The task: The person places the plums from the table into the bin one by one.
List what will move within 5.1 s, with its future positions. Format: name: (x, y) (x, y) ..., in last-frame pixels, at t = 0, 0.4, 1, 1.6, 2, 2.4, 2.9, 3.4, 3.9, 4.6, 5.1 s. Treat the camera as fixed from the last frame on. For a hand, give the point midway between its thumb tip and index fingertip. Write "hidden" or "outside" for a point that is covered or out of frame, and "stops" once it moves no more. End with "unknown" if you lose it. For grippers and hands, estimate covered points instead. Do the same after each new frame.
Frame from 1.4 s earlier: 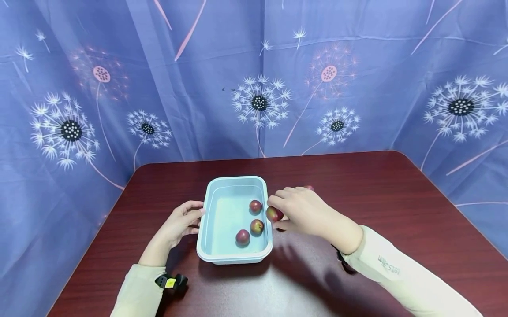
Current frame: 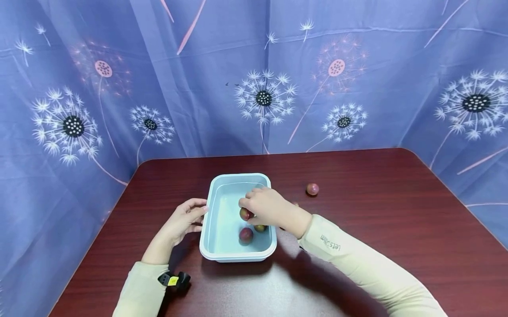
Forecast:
right hand: (251, 216) (249, 220) (250, 222) (246, 220) (247, 218) (249, 214) (252, 209) (260, 203) (274, 198) (283, 204) (285, 218)

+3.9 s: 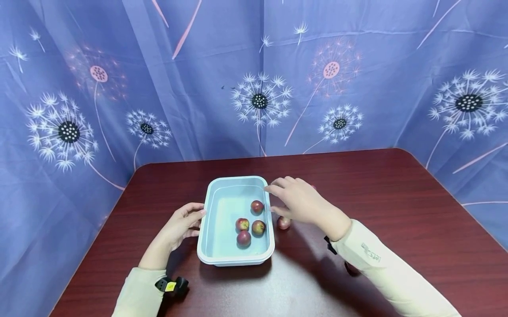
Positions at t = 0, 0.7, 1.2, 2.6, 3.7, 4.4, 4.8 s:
red-yellow plum: (283, 223) (283, 223) (283, 223) (282, 222) (276, 194) (256, 194) (246, 205)
right hand: (270, 200) (280, 206) (283, 220) (286, 223) (276, 198) (258, 199) (250, 207)

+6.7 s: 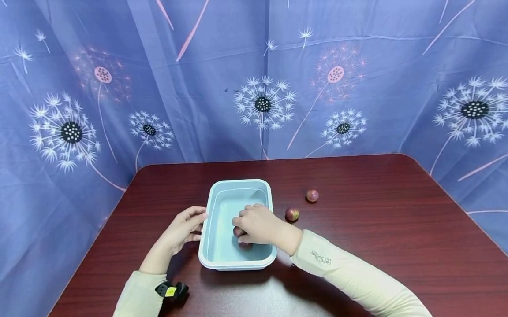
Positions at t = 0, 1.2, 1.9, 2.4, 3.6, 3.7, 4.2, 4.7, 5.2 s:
red-yellow plum: (239, 232) (220, 258) stops
right hand: (241, 234) (243, 221) (254, 207) (265, 198) (287, 201) (287, 203) (291, 212) (294, 217) (296, 217)

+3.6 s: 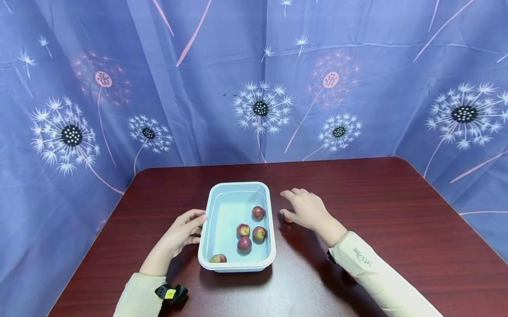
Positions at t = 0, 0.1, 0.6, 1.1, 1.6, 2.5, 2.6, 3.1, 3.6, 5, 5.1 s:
red-yellow plum: (289, 217) (289, 217) (289, 216) (290, 216) (291, 216) (291, 206) (291, 204) (281, 200) (269, 203) (237, 225) (236, 226)
right hand: (284, 203) (285, 204) (289, 213) (292, 219) (293, 218) (292, 208) (291, 207) (280, 202) (270, 204) (239, 228) (238, 230)

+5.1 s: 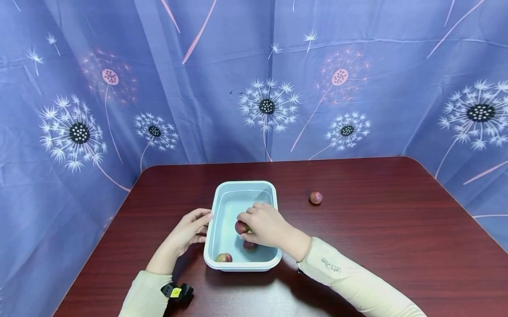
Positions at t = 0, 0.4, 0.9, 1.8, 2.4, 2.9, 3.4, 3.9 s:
red-yellow plum: (242, 227) (241, 232) (229, 233) stops
right hand: (244, 229) (241, 231) (241, 227) (259, 198) (280, 181) (293, 179) (306, 185) (312, 190)

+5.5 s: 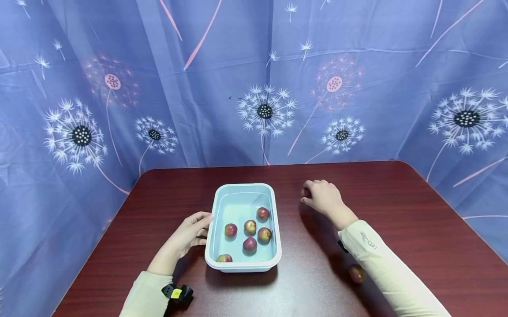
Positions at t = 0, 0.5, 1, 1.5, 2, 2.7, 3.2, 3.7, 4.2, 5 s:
red plum: (307, 193) (292, 188) (278, 193) (262, 206) (252, 217) (247, 228) (242, 230) (242, 231) (236, 243) (236, 243)
right hand: (307, 195) (293, 190) (278, 195) (264, 209) (253, 220) (249, 232) (246, 234) (244, 234) (246, 232) (264, 221)

